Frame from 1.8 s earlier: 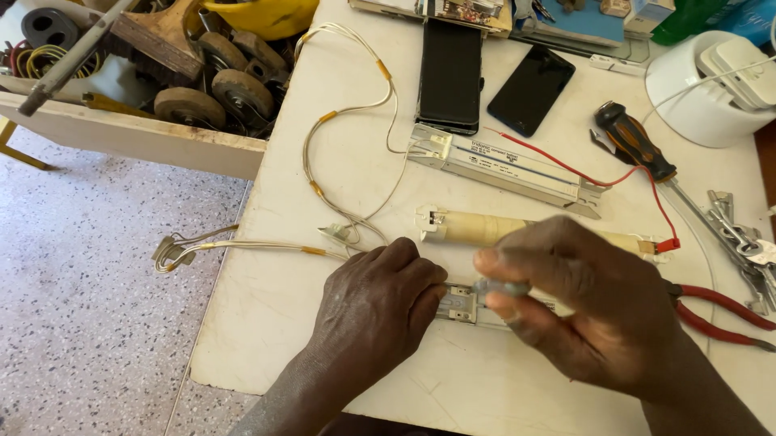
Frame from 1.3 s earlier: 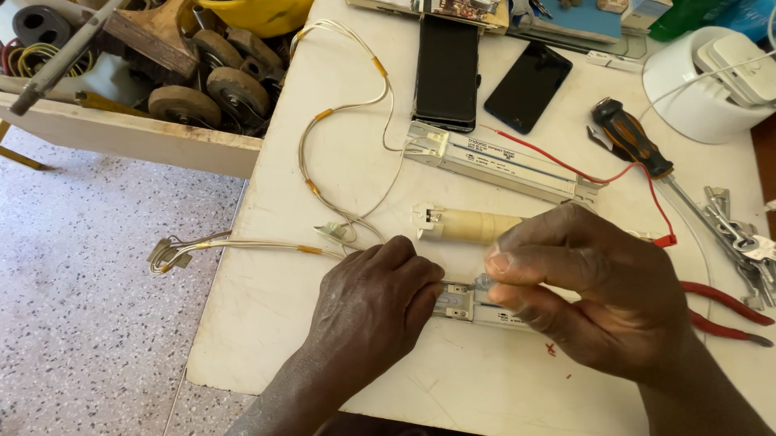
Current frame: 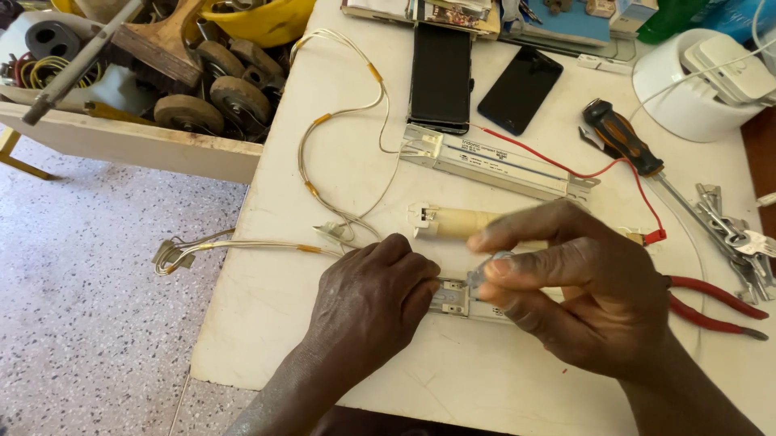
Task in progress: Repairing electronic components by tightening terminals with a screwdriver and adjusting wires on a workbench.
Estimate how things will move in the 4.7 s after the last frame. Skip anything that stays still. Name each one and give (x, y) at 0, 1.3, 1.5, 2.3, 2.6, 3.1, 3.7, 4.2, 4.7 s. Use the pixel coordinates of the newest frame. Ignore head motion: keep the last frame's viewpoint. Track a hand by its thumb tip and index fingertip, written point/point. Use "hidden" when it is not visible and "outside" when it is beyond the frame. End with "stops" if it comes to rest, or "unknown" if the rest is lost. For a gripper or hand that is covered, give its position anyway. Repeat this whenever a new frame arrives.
clear-handled tester screwdriver: (485, 274) (486, 270) (493, 280) (493, 276) (492, 281) (499, 274) (492, 273) (506, 258) (500, 263)
white rectangular lamp ballast: (495, 306) (511, 305) (506, 306) (514, 307) (511, 304) (512, 305) (511, 305) (520, 306) (513, 306)
right hand: (495, 298)/(499, 269) (485, 268)/(518, 244) (505, 294)/(503, 266) (493, 282)/(508, 246) (515, 293)/(490, 270) (522, 285)/(496, 244) (505, 270)/(509, 247) (535, 260)/(510, 221) (514, 282)/(515, 233)

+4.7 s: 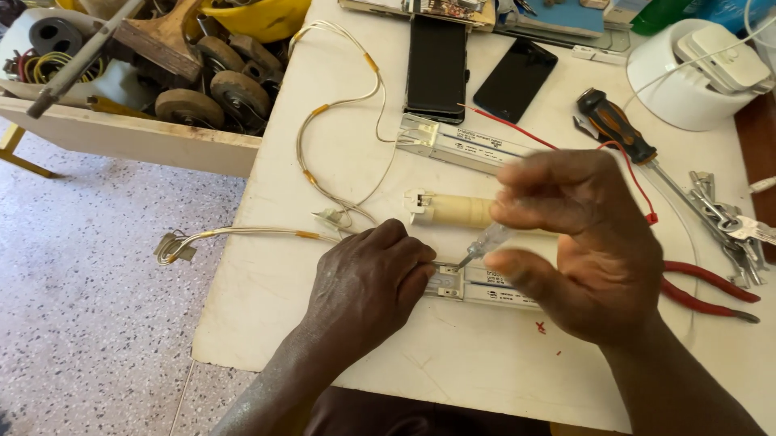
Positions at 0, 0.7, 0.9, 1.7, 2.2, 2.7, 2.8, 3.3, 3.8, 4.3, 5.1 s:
clear-handled tester screwdriver: (491, 240) (491, 250) (498, 239) (497, 244) (509, 235) (506, 249) (505, 248) (502, 251) (493, 274) (496, 277) (503, 275)
white rectangular lamp ballast: (507, 289) (511, 290) (510, 289) (507, 290) (517, 289) (509, 290) (508, 289) (508, 290) (496, 287) (464, 285) (499, 289)
right hand: (505, 258)/(505, 210) (502, 255)/(515, 229) (518, 250)/(510, 220) (491, 267)/(505, 219) (540, 245)/(533, 233) (517, 256)/(507, 215) (514, 255)/(503, 215) (514, 261)/(500, 226) (488, 292)/(487, 249) (485, 295)/(480, 251) (517, 288)/(500, 253)

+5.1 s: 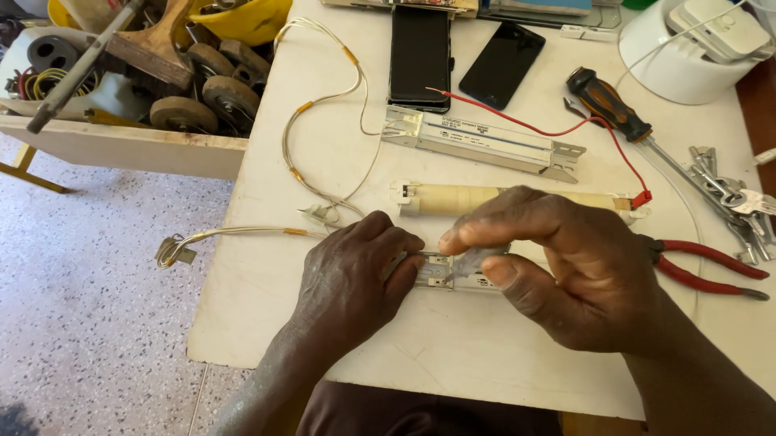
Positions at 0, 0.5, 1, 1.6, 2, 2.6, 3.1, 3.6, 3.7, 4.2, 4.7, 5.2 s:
clear-handled tester screwdriver: (475, 259) (472, 263) (466, 266) (468, 262) (470, 259) (468, 251) (480, 257) (484, 262) (485, 256) (498, 209) (486, 209) (480, 211)
white rectangular lamp ballast: (487, 277) (498, 268) (486, 279) (469, 281) (487, 278) (475, 276) (515, 274) (496, 274) (495, 271) (494, 276) (490, 275) (485, 273)
left hand: (417, 254)/(416, 251) (419, 254)/(416, 251) (418, 254)/(415, 251) (416, 255)/(417, 249) (404, 256)/(419, 247) (396, 260)/(418, 233) (401, 261)/(417, 239) (398, 262)/(401, 259) (398, 260)/(407, 251) (401, 262)/(408, 240) (418, 258)/(400, 264) (414, 254)/(400, 259)
right hand: (489, 271)/(471, 237) (488, 282)/(473, 241) (494, 270)/(462, 244) (483, 274)/(455, 261) (488, 264)/(461, 234) (474, 263)/(449, 221) (484, 267)/(445, 247) (486, 276)/(440, 240) (478, 275)/(445, 229) (487, 226)/(492, 163) (471, 224)/(494, 172) (464, 225)/(485, 177)

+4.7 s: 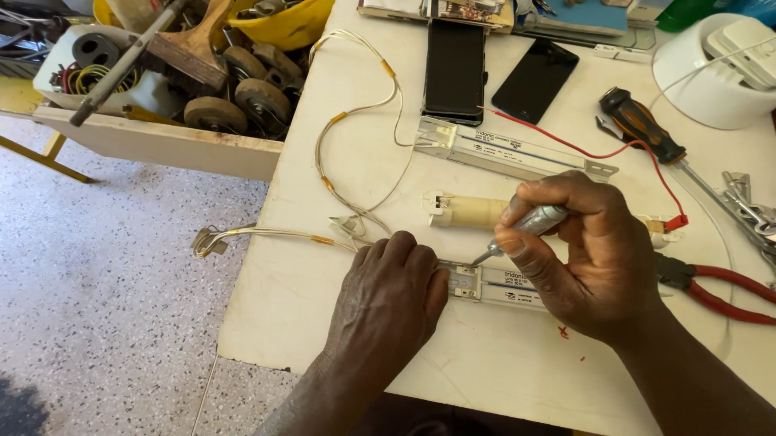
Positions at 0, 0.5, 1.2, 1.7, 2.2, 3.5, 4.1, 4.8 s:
clear-handled tester screwdriver: (526, 226) (519, 227) (506, 263) (518, 250) (527, 246) (506, 279) (509, 264) (501, 252)
white rectangular lamp ballast: (519, 291) (514, 288) (488, 284) (505, 289) (508, 290) (495, 302) (485, 298) (486, 287)
white wires with orange tape and lamp holders: (323, 240) (321, 242) (326, 239) (330, 237) (325, 248) (343, 228) (337, 225) (317, 233)
left hand: (447, 269)/(428, 274) (442, 265)/(428, 269) (436, 265)/(427, 277) (431, 273)/(429, 280) (419, 290)/(429, 277) (438, 319)/(434, 300) (433, 312)/(434, 291) (433, 270)/(415, 281)
right hand: (510, 240)/(537, 190) (502, 241)/(527, 194) (477, 261)/(484, 259) (501, 250)/(525, 239) (511, 234)/(539, 224) (503, 292)/(491, 265) (510, 268)/(510, 245) (504, 257)/(492, 240)

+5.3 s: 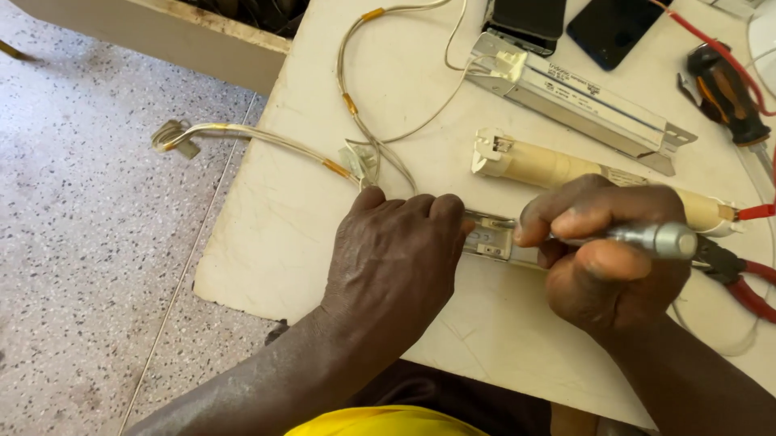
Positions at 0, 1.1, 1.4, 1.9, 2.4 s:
clear-handled tester screwdriver: (609, 237) (624, 233) outside (603, 203) (586, 243)
white rectangular lamp ballast: (531, 248) (535, 254) (583, 271) (590, 278) (571, 275)
white wires with orange tape and lamp holders: (336, 168) (338, 169) (338, 171) (360, 175) (360, 177)
left hand: (462, 220)/(444, 236) (461, 220)/(442, 235) (482, 235)/(476, 197) (486, 248)/(463, 245) (493, 284)/(476, 226)
right hand: (623, 249)/(578, 210) (648, 228)/(592, 200) outside/(725, 167) (561, 231)/(562, 223) (548, 296)/(640, 275)

